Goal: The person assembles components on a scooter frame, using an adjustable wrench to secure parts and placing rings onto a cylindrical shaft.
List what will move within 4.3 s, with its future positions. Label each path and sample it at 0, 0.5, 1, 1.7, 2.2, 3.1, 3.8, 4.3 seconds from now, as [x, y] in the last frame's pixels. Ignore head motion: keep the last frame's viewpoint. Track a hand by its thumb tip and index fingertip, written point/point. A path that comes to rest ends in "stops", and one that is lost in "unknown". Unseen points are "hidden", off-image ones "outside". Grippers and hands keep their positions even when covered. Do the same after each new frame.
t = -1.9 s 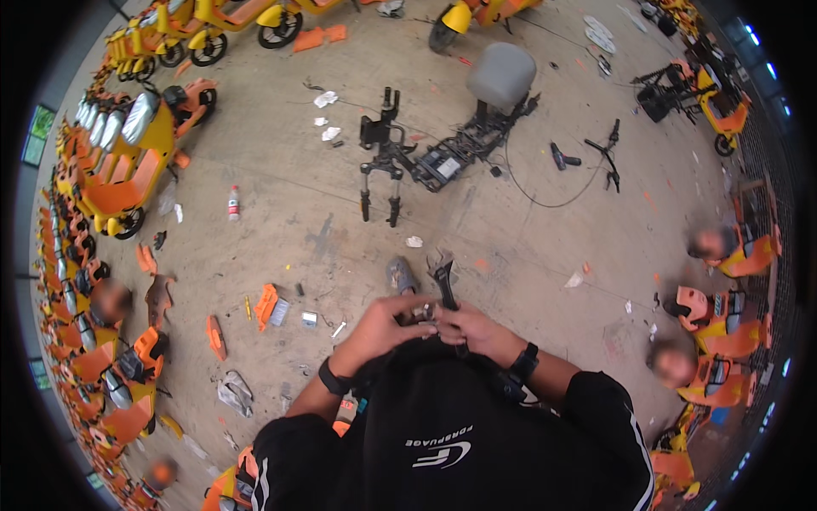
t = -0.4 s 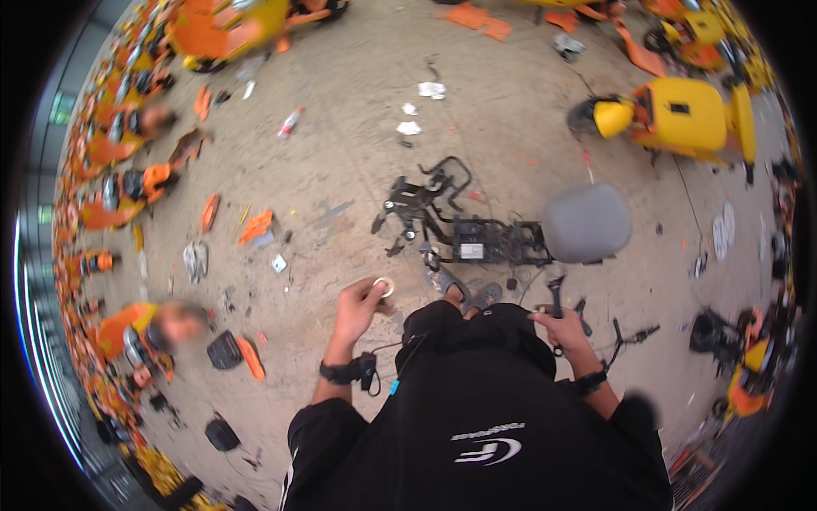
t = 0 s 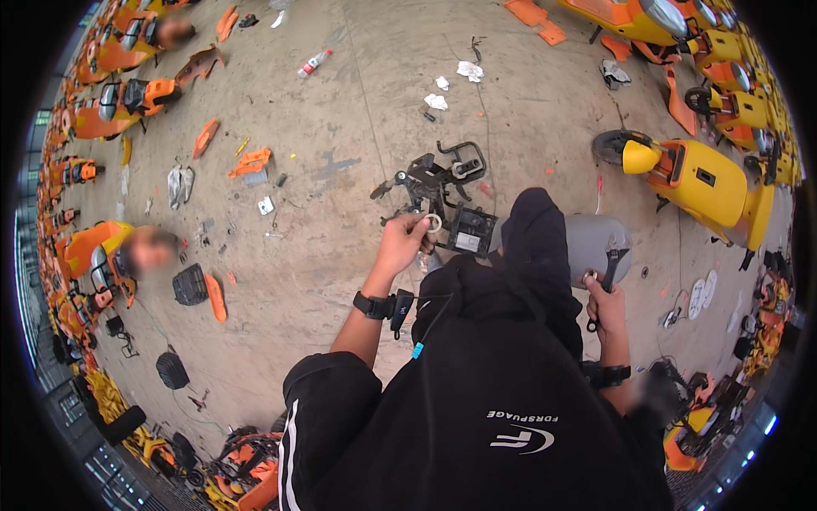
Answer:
black adjustable wrench: [605, 284] [557, 137] [521, 154] [509, 151] [514, 153] [512, 151] [516, 153] [519, 157]
thin metal ring: [433, 222] [460, 184] [477, 171] [475, 168] [457, 173] stops
shiny silver ring nut: [591, 276] [550, 153] [516, 172] [505, 170] [512, 174] [510, 169] [514, 173] [517, 176]
left hand: [427, 221]/[433, 222] [455, 189]/[460, 191] [477, 180]/[478, 183] [479, 180]/[477, 182] [477, 193]/[459, 188] [466, 184]/[457, 166] stops
right hand: [589, 280]/[586, 276] [550, 161]/[548, 156] [517, 181]/[512, 173] [507, 182]/[499, 171] [514, 185]/[504, 173] [513, 181]/[505, 170] [514, 183]/[509, 174] [519, 188]/[510, 176]

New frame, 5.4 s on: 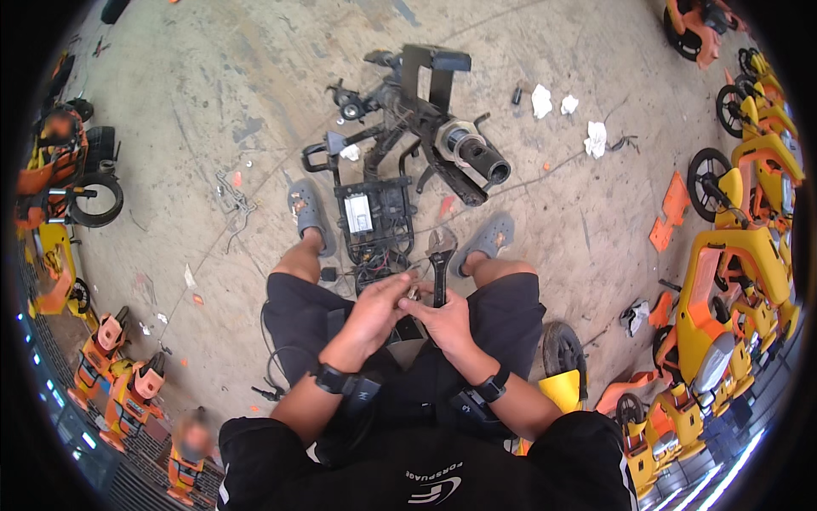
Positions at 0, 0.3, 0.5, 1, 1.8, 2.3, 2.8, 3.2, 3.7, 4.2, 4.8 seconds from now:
black adjustable wrench: [440, 277] [428, 282] [429, 286] [417, 320] [309, 351] [395, 357] [365, 174] [365, 142] [368, 117] [375, 106] [390, 101]
thin metal ring: [467, 147] [467, 147] [467, 147] [467, 147] [467, 147] [467, 147] [467, 147] [467, 144] [484, 156] [478, 154] [470, 143]
left hand: [406, 280]/[417, 275] [409, 301]/[417, 285] [401, 294]/[412, 280] [425, 317]/[424, 326] [304, 332]/[319, 335] [421, 330]/[414, 346] [343, 125]/[351, 145] [336, 102]/[348, 114] [340, 73]/[351, 90] [355, 60]/[358, 74] [371, 48]/[360, 82]
right hand: [405, 300]/[412, 286] [400, 309]/[412, 295] [402, 313]/[409, 291] [409, 350]/[439, 304] [468, 294]/[458, 280] [559, 255]/[549, 233] [505, 175]/[523, 133] [493, 173]/[495, 137] [520, 183]/[521, 156] [548, 195]/[538, 161] [494, 190]/[505, 149]

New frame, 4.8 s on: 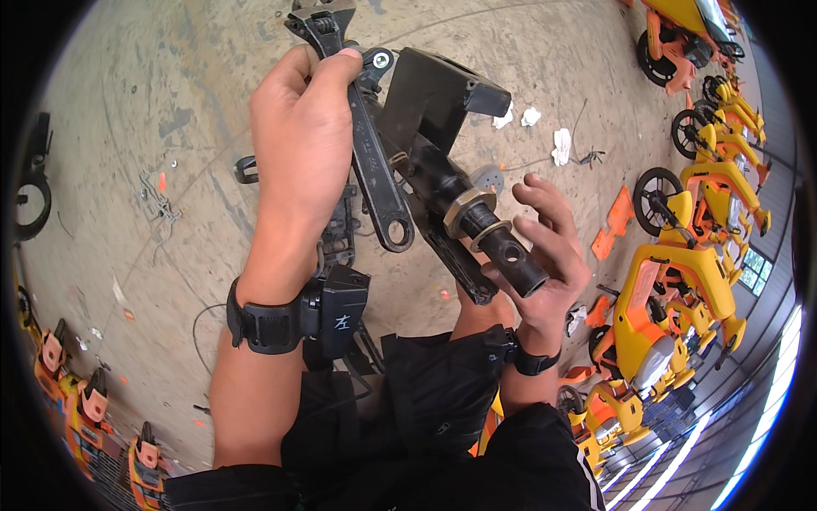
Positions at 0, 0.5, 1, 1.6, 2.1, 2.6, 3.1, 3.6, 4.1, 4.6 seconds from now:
black adjustable wrench: [364, 134] [368, 138] [374, 143] [374, 142] [294, 111] [306, 120] [276, 90] [286, 102] [294, 105] [295, 113]
thin metal ring: [489, 234] [489, 235] [474, 220] stops
shiny silver ring nut: hidden hidden hidden hidden [332, 117] [347, 142] [496, 299] [524, 265] [498, 245] [487, 222]
left hand: [347, 49]/[323, 101] [353, 55]/[327, 106] [360, 60]/[337, 109] [366, 64]/[338, 113] [314, 47]/[321, 105] [305, 61]/[320, 139] [286, 34]/[289, 98] [292, 35]/[302, 74] [301, 34]/[310, 79] [300, 29]/[302, 82]
right hand: [484, 261]/[509, 218] [465, 258]/[508, 215] [462, 243]/[500, 202] [456, 248]/[494, 205] [538, 366]/[569, 326] [338, 186]/[384, 109] [494, 367]/[521, 232] [513, 293]/[550, 252] [492, 275]/[531, 237] [486, 284]/[561, 218]

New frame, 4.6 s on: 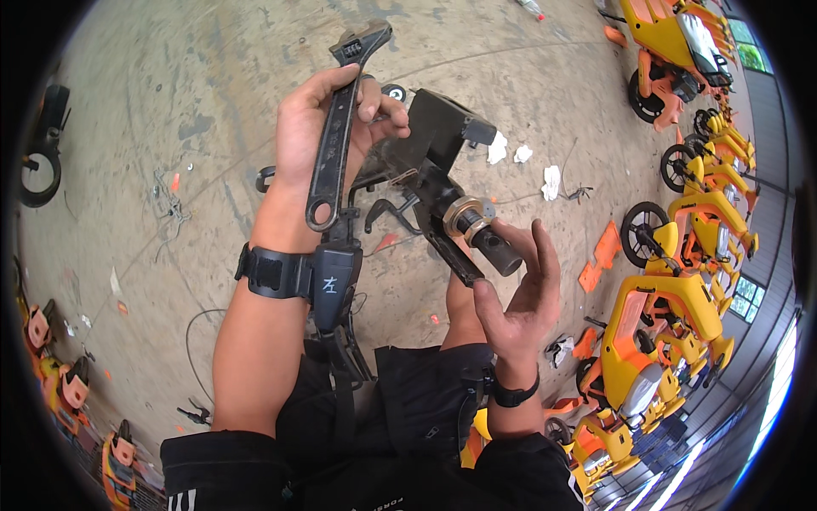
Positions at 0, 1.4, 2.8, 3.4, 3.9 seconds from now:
black adjustable wrench: [338, 128] [342, 136] [333, 141] [342, 144] [352, 144]
left hand: [347, 64]/[348, 105] [354, 67]/[364, 107] [341, 68]/[355, 103] [351, 72]/[365, 113] [360, 81]/[375, 118]
right hand: [475, 279]/[534, 222] [559, 289]/[531, 234] [479, 250]/[485, 212] [470, 247]/[487, 211] [496, 248]/[515, 213]

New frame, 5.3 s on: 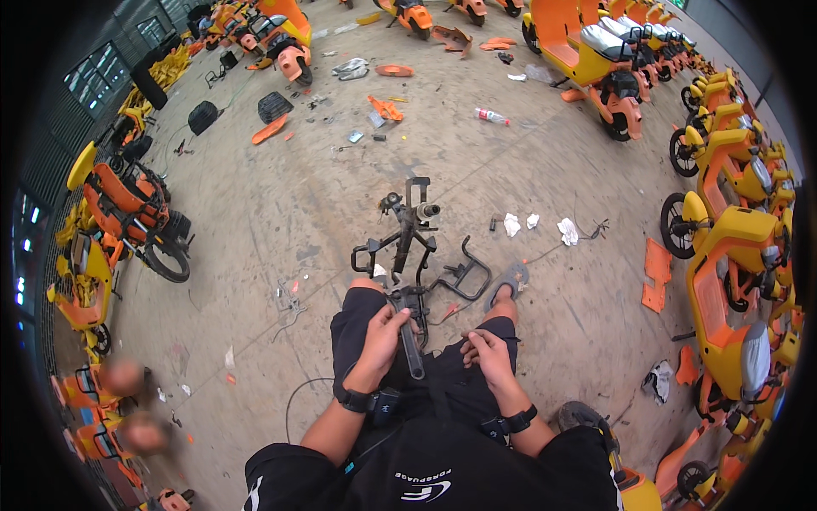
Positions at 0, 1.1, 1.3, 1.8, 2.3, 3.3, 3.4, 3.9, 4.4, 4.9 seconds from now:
black adjustable wrench: [406, 335] [348, 318] [333, 325] [338, 266] [368, 183] [386, 193] [385, 196] stops
left hand: [407, 308]/[404, 320] [347, 288]/[348, 298] [331, 291]/[337, 303] [337, 227]/[341, 238] [361, 160]/[369, 167] [391, 185]/[398, 188] [391, 187]/[397, 189] [392, 187]/[397, 189] [388, 181]/[394, 184] [381, 179]/[386, 181]
right hand: [473, 334]/[462, 336] [468, 310]/[460, 307] [453, 317]/[445, 316] [457, 305]/[450, 302] [458, 235]/[457, 224] [442, 224]/[444, 196] [442, 228]/[443, 198] [464, 239]/[456, 210] [464, 251]/[467, 215] [466, 235]/[469, 194]

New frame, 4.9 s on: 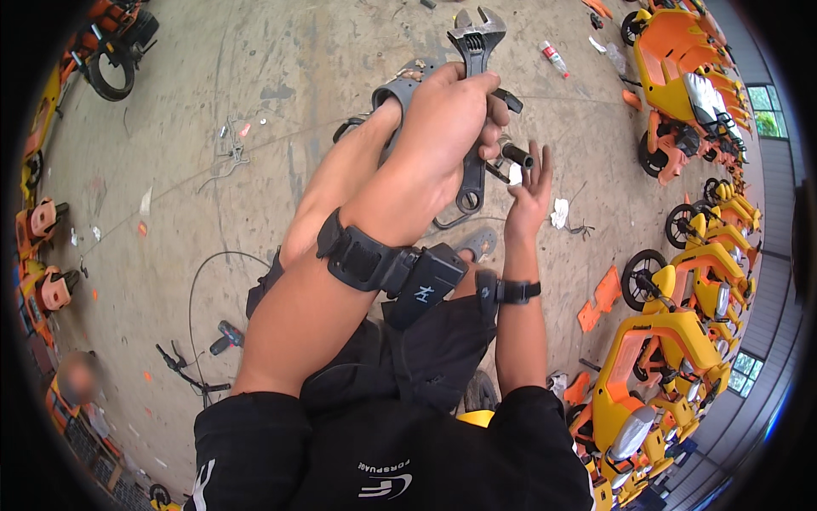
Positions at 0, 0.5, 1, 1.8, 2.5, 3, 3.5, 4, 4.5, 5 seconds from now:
black adjustable wrench: [475, 112] [471, 104] [479, 106] [469, 99] [552, 222] [534, 200] [544, 194] [523, 237] [516, 310] [477, 314]
left hand: [497, 79]/[497, 85] [491, 73]/[493, 79] [500, 75]/[499, 82] [494, 69]/[494, 79] [552, 245]/[547, 227] [543, 247]/[546, 245] [565, 275]/[566, 276] [524, 236]/[524, 230] [508, 322]/[504, 279] [453, 318]/[466, 282]
right hand: [510, 193]/[540, 149] [505, 190]/[536, 141] [499, 197]/[530, 150] [494, 188]/[526, 150] [552, 241]/[534, 236] [525, 204]/[528, 218] [535, 198]/[547, 192] [528, 238]/[518, 240] [520, 308]/[494, 316] [490, 313]/[458, 321]

